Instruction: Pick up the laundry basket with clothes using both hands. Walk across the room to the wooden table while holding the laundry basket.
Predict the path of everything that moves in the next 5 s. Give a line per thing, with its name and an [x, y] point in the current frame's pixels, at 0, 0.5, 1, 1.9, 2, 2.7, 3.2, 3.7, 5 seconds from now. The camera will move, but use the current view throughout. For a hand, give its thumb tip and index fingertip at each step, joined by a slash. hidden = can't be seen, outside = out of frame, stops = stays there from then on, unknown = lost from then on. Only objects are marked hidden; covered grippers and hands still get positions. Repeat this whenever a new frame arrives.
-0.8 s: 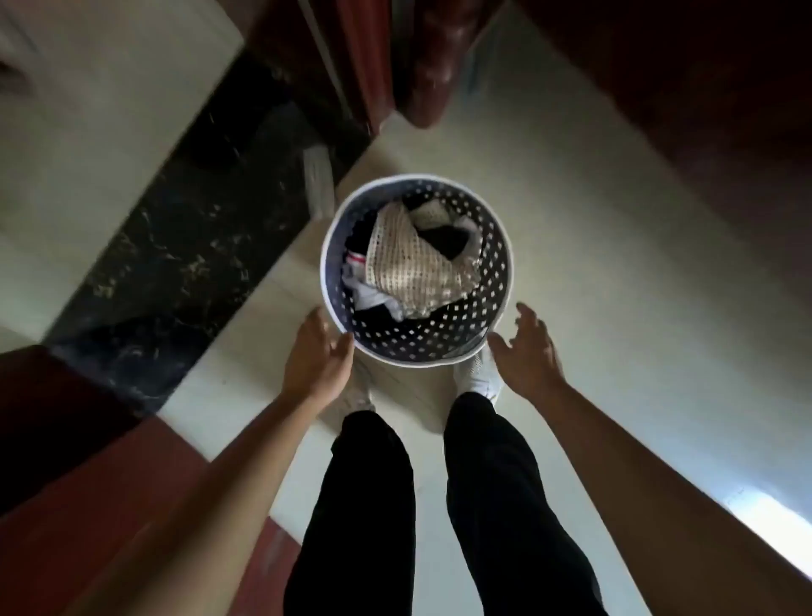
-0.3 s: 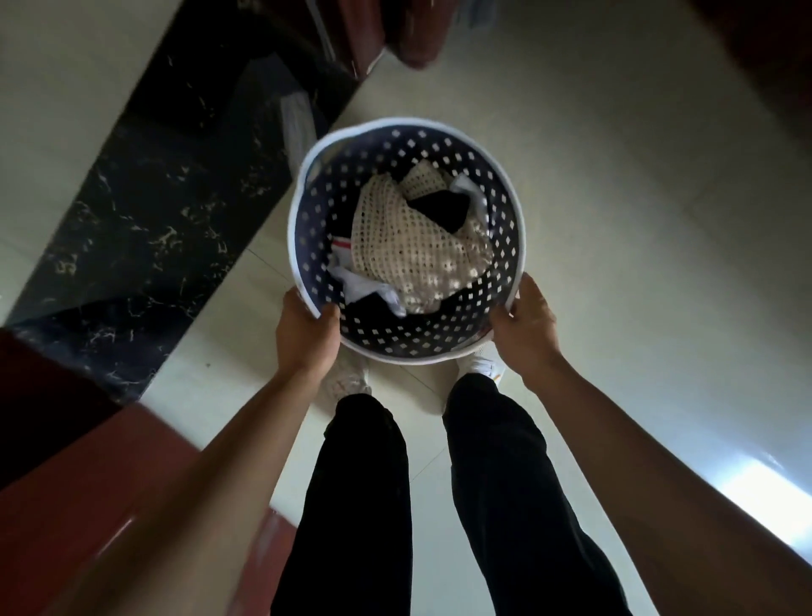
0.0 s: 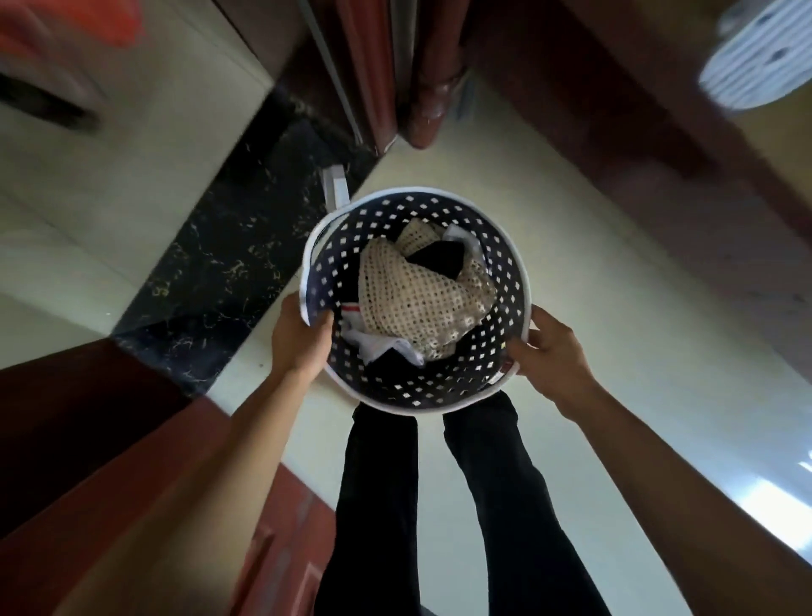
round perforated laundry basket with clothes: [416, 301] [430, 458] hidden hidden hidden hidden hidden hidden hidden
left hand: [327, 306]/[309, 303] outside unknown
right hand: [510, 347]/[496, 318] outside unknown

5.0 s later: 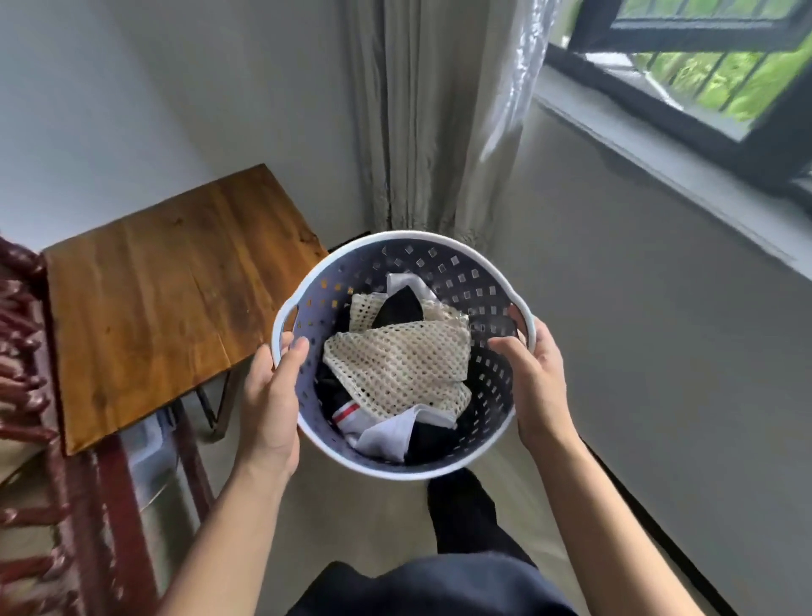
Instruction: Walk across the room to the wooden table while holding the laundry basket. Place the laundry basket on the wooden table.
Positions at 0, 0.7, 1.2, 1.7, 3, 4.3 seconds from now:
round perforated laundry basket with clothes: [403, 356] [200, 236] [132, 229] [148, 228] [54, 189] [17, 194]
left hand: [305, 343]/[307, 345] [110, 236]/[96, 274] [64, 234]/[82, 257] [95, 252]/[77, 254] [60, 231]/[39, 232] [43, 226]/outside
right hand: [490, 345]/[496, 314] [256, 199]/[245, 189] [175, 197]/[190, 201] [203, 214]/[208, 201] [99, 197]/[118, 166] [74, 205]/[89, 196]

